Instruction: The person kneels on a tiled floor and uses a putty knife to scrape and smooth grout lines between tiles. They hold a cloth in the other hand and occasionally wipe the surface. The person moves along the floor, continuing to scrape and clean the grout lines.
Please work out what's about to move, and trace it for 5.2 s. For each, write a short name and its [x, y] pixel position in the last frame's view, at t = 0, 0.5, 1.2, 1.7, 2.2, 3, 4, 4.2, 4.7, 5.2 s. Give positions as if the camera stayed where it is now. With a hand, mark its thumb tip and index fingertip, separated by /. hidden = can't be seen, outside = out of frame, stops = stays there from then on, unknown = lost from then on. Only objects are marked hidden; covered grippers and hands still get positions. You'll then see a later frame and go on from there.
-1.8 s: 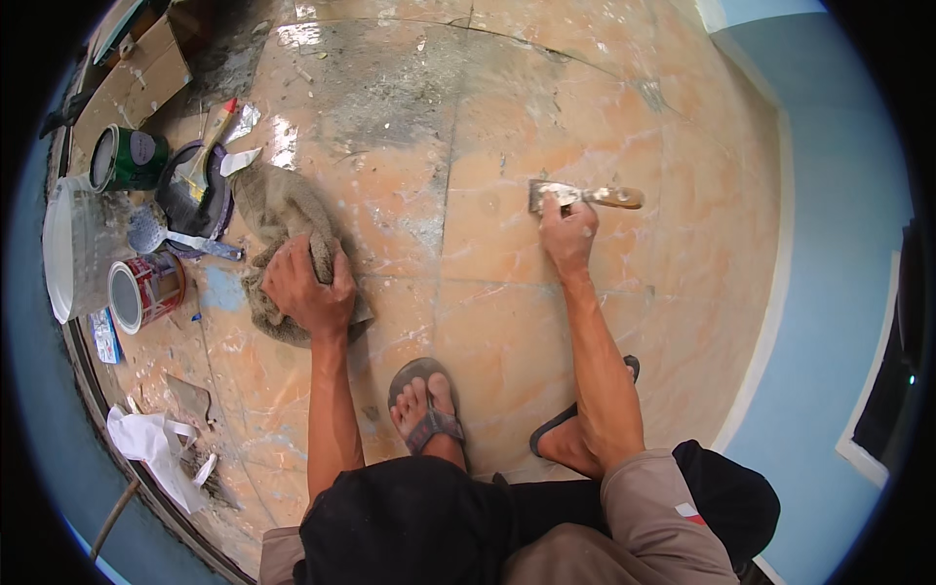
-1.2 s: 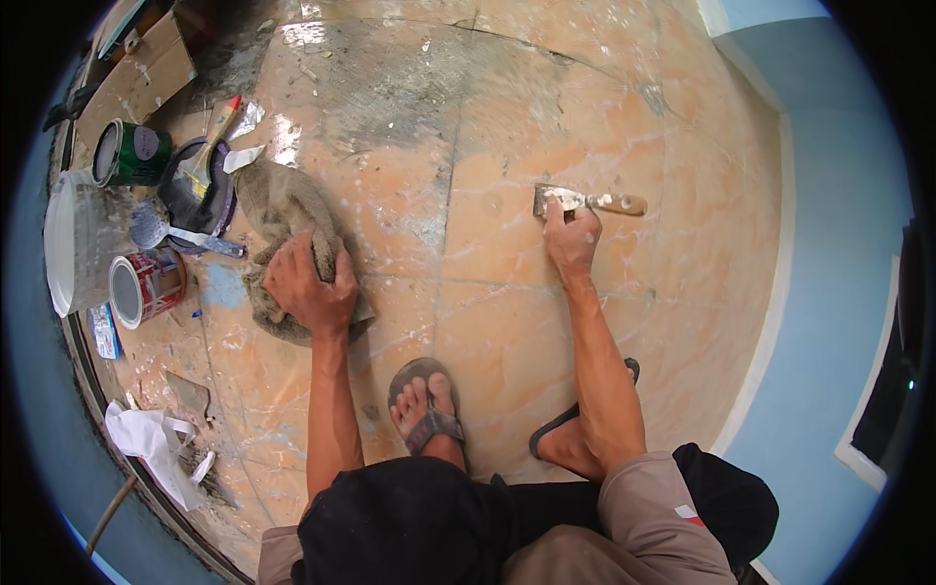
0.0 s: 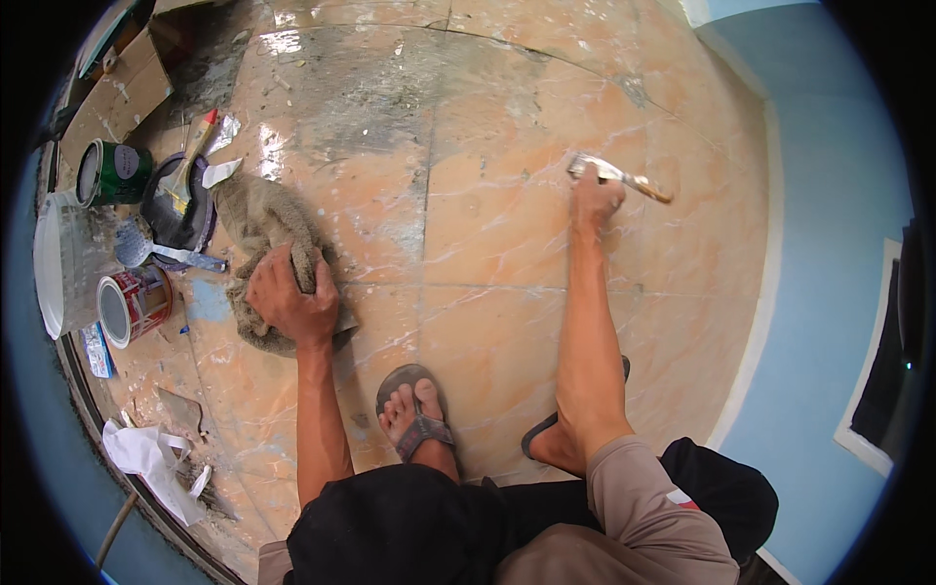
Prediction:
putty knife with wooden handle: [620, 177] [622, 156] [609, 155] [564, 146] [629, 139] [586, 132] [586, 127] [534, 139] [532, 160] [556, 138]
right hand: [587, 159]/[582, 170] [585, 143]/[582, 160] [573, 145]/[571, 158] [528, 147]/[534, 161] [582, 128]/[580, 144] [540, 127]/[539, 144] [536, 130]/[538, 148] [498, 148]/[502, 165] [491, 156]/[493, 176] [505, 137]/[500, 154]

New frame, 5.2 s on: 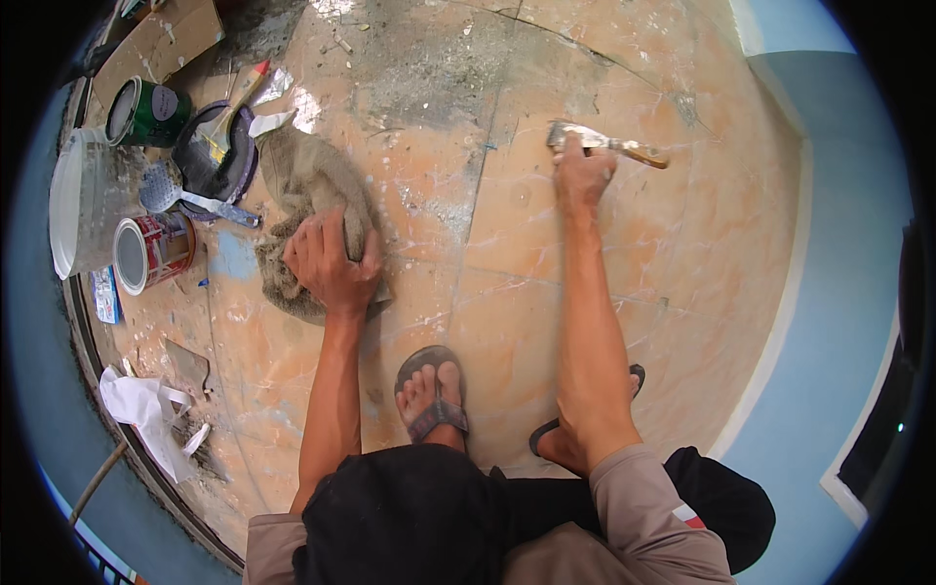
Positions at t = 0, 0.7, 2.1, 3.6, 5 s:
putty knife with wooden handle: [607, 143] [590, 145] [350, 255] [587, 136] [700, 146]
gray-brown cloth rag: [319, 216] [318, 218] [285, 179] [300, 202] [301, 203]
left hand: [362, 226]/[341, 207] [365, 234]/[340, 210] [194, 158]/[221, 120] [346, 206]/[323, 183] [345, 212]/[321, 184]
right hand: [558, 134]/[550, 150] [548, 138]/[539, 151] [317, 221]/[314, 207] [549, 126]/[543, 142] [670, 138]/[664, 146]

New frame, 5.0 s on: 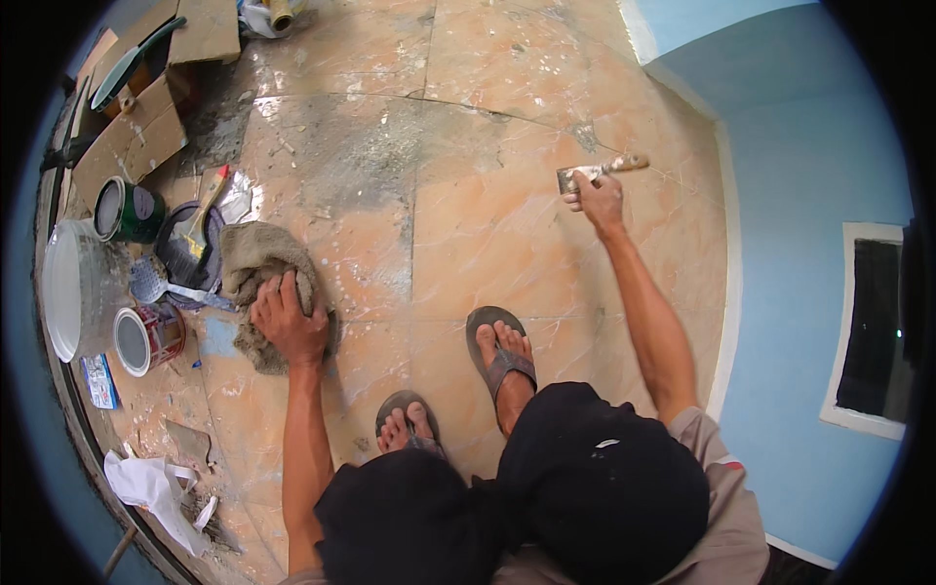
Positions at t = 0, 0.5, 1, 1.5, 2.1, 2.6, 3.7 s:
putty knife with wooden handle: [603, 170] [522, 181] [529, 181] [552, 178] [508, 183] [475, 177] [472, 189]
left hand: [311, 291]/[288, 269] [296, 338]/[288, 282] [304, 329]/[297, 276] [306, 327]/[296, 275] [312, 321]/[300, 270] [316, 315]/[303, 271] [315, 310]/[303, 269]
right hand: [574, 171]/[571, 179] [500, 174]/[497, 191] [503, 174]/[499, 190] [521, 174]/[514, 190] [477, 180]/[472, 197] [445, 179]/[444, 195] [440, 185]/[435, 201]

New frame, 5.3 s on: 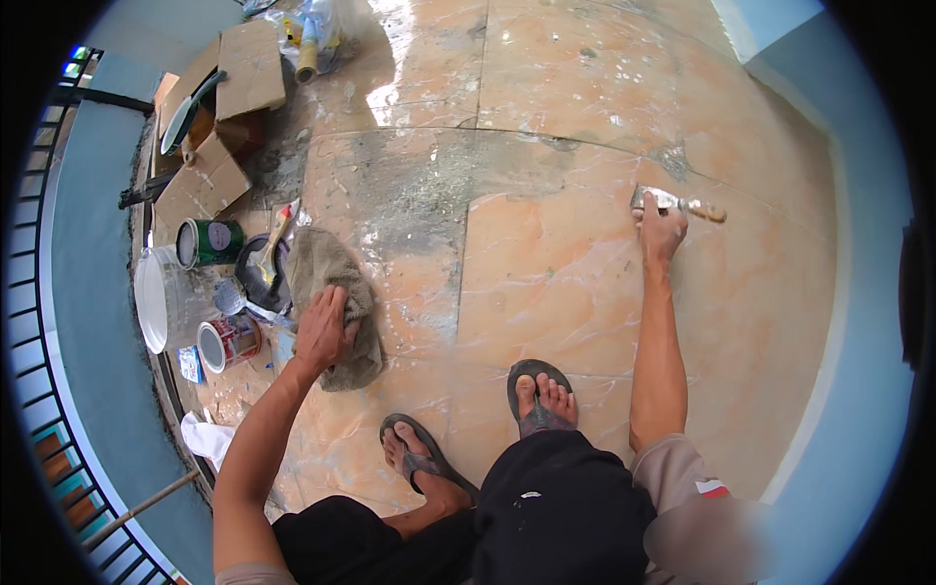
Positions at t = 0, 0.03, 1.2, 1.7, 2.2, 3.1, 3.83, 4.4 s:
putty knife with wooden handle: [680, 203] [686, 201] [621, 183] [575, 190] [614, 182] [642, 164] [639, 162] [600, 136]
right hand: [638, 192]/[631, 204] [649, 187]/[643, 199] [577, 179]/[575, 197] [551, 187]/[553, 206] [575, 178]/[572, 195] [595, 159]/[590, 177] [599, 151]/[589, 167] [562, 142]/[561, 160]

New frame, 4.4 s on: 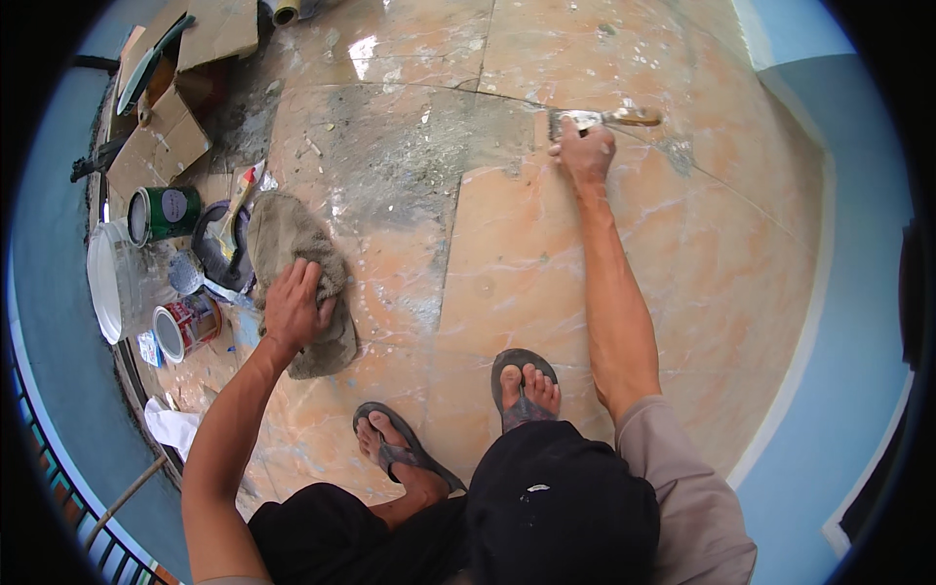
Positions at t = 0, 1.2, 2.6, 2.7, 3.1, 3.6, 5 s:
putty knife with wooden handle: [604, 118] [605, 102] [596, 116] [601, 109] [592, 121] [595, 120] [632, 154]
right hand: [561, 119]/[558, 139] [567, 107]/[571, 125] [563, 127]/[564, 134] [564, 128]/[565, 135] [565, 130]/[565, 140] [567, 136]/[568, 148] [584, 149]/[581, 168]

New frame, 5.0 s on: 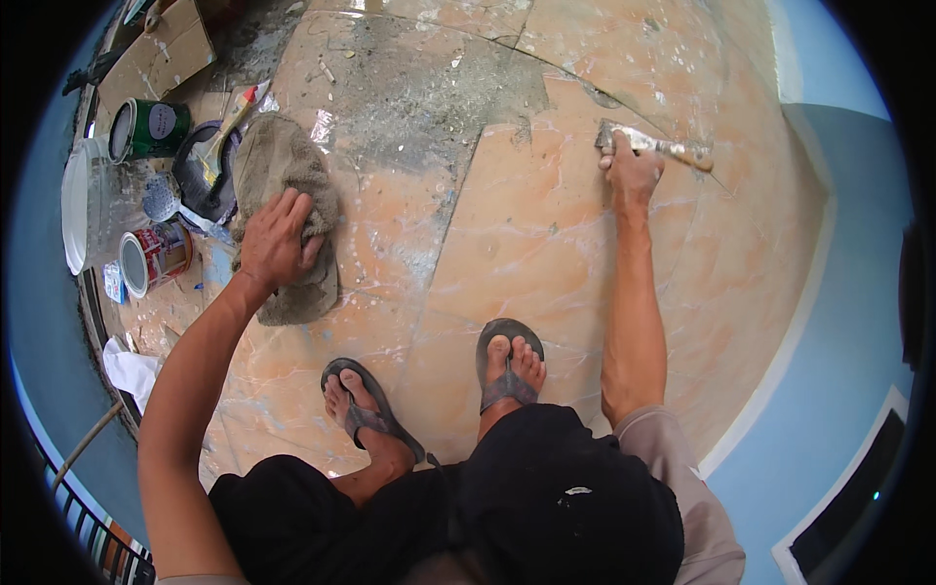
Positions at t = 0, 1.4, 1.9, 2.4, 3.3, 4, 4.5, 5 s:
putty knife with wooden handle: [655, 145] [605, 113] [615, 108] [627, 101] [609, 98] [584, 62] [599, 68] [598, 63]
right hand: [608, 130]/[600, 147] [559, 100]/[550, 115] [567, 91]/[559, 100] [580, 83]/[571, 96] [564, 80]/[556, 94] [543, 63]/[538, 78] [554, 65]/[551, 84] [551, 65]/[549, 85]

